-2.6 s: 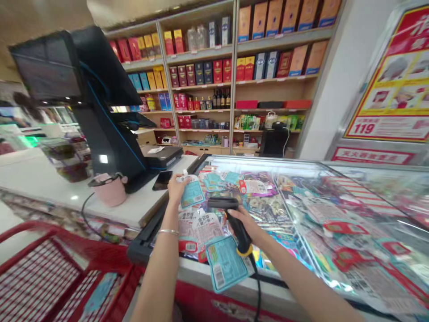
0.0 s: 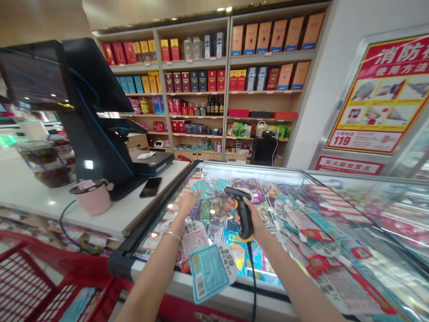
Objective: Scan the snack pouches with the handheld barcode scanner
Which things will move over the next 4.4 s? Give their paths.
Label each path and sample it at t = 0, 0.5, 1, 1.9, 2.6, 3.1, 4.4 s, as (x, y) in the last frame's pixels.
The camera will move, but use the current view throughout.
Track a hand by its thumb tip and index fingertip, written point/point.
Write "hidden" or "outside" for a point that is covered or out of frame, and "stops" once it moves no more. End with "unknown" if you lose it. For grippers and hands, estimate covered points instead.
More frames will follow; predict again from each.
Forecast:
black and yellow barcode scanner: (244, 215) (243, 229) (246, 227) (271, 221) (409, 292) (405, 285) (242, 225)
teal snack pouch: (202, 188) (201, 186) (205, 185) (208, 187) (307, 215) (319, 222) (319, 222)
left hand: (199, 191)/(195, 201) (194, 184)/(196, 190) (199, 187)/(199, 194) (204, 187)/(204, 193) (302, 211)/(296, 202) (310, 224)/(304, 216) unknown
right hand: (244, 197)/(236, 207) (237, 209)/(230, 218) (241, 210)/(231, 214) (270, 203)/(262, 213) (423, 271)/(398, 260) (414, 270)/(393, 260) (239, 207)/(233, 214)

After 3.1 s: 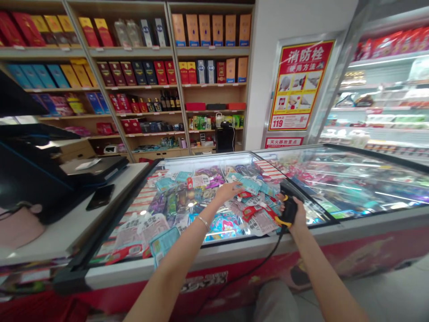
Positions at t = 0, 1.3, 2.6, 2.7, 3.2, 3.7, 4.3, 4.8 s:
black and yellow barcode scanner: (289, 207) (196, 204) (194, 206) (195, 206) (238, 190) (292, 204) (280, 191) (220, 202)
teal snack pouch: (165, 184) hidden (156, 182) (156, 181) (191, 175) (243, 182) stops
right hand: (292, 197)/(285, 196) (192, 192)/(188, 198) (189, 193)/(184, 197) (189, 192)/(184, 197) (236, 177)/(228, 180) (293, 190)/(287, 193) (279, 179)/(270, 180) (218, 188)/(212, 192)

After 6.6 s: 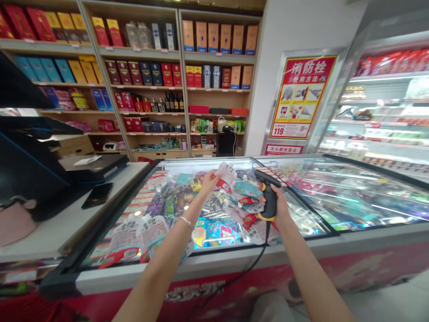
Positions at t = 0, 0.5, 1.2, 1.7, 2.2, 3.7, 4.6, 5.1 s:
black and yellow barcode scanner: (269, 199) (289, 212) (240, 188) (202, 204) (199, 208) (229, 195) (289, 214) (279, 201)
red and white snack pouch: (226, 178) (248, 192) (243, 190) (239, 189) (239, 189) hidden hidden hidden
red and white snack pouch: (157, 182) (157, 182) (157, 182) (155, 184) hidden (181, 185) (250, 190) (248, 189)
left hand: (222, 173)/(220, 175) (242, 188)/(244, 187) (157, 186)/(159, 180) (160, 189)/(159, 193) unknown
right hand: (270, 185)/(261, 185) (290, 200)/(282, 201) (239, 175)/(231, 177) (197, 191)/(193, 196) (194, 194)/(190, 202) (228, 181)/(221, 187) (288, 201)/(283, 202) (278, 188)/(272, 186)

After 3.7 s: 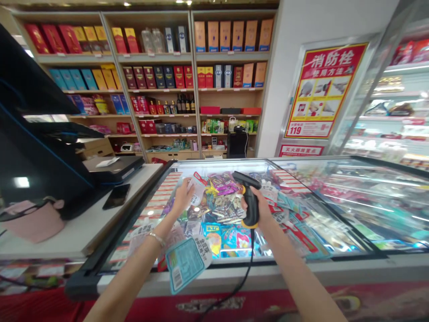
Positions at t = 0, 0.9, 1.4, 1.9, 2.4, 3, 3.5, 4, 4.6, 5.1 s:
black and yellow barcode scanner: (251, 203) (319, 227) (310, 212) (204, 209) (199, 221) (199, 224) (208, 212) (312, 210) (321, 228) (291, 207)
red and white snack pouch: (196, 188) (271, 196) (269, 195) (269, 195) (269, 195) (269, 195) (269, 195) (269, 195) hidden hidden
red and white snack pouch: (139, 240) (139, 240) (139, 240) (141, 246) (162, 201) (160, 199) (163, 194) (245, 176) (263, 196) (266, 197)
left hand: (194, 185)/(193, 179) (270, 198)/(271, 191) (214, 176)/(209, 167) (149, 220)/(145, 212) (161, 186)/(162, 183) (155, 183)/(155, 182) (155, 179)/(153, 181) (229, 166)/(225, 166) (267, 197)/(267, 191) (188, 172)/(185, 162)
right hand: (249, 187)/(241, 193) (319, 211)/(311, 212) (309, 197)/(299, 193) (197, 194)/(195, 203) (190, 204)/(190, 212) (187, 211)/(189, 218) (200, 197)/(197, 200) (315, 197)/(303, 195) (318, 213)/(312, 212) (290, 190)/(279, 188)

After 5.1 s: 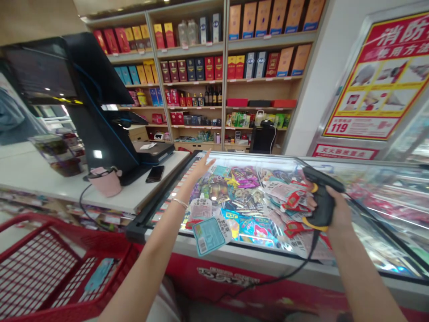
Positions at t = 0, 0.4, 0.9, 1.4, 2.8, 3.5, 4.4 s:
black and yellow barcode scanner: (323, 204) (236, 200) (235, 208) (234, 210) (364, 224) (361, 233) (226, 201)
red and white snack pouch: (199, 211) (199, 211) (201, 210) (196, 180) (285, 180) (287, 196) (249, 193)
left hand: (216, 159)/(213, 150) (201, 194)/(201, 190) (207, 196)/(206, 193) (190, 169)/(191, 170) (267, 164)/(263, 163) (277, 185)/(281, 180) (217, 171)/(218, 166)
right hand: (325, 187)/(310, 184) (230, 185)/(229, 194) (229, 191)/(223, 200) (226, 194)/(223, 203) (373, 210)/(356, 206) (369, 218)/(355, 217) (224, 186)/(219, 192)

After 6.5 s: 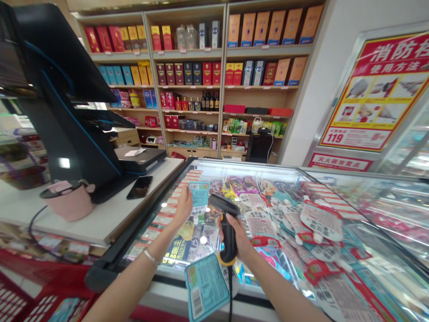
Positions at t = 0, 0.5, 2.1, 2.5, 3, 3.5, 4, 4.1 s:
black and yellow barcode scanner: (228, 235) (273, 218) (307, 231) (251, 216) (238, 236) (239, 243) (245, 235) (275, 229)
teal snack pouch: (199, 195) (222, 197) (273, 219) (273, 219) (273, 219) (273, 219) (273, 219) hidden
teal snack pouch: (208, 285) (208, 285) (211, 299) (206, 226) (202, 210) (199, 199) (199, 198) (204, 199)
left hand: (190, 190)/(194, 187) (212, 188)/(213, 186) (223, 254)/(212, 246) (210, 214)/(208, 210) unknown
right hand: (227, 214)/(218, 220) (276, 200)/(261, 202) (308, 213)/(295, 214) (249, 199)/(241, 202) (233, 213)/(227, 221) (229, 219)/(224, 222) (239, 213)/(234, 221) (270, 208)/(260, 215)

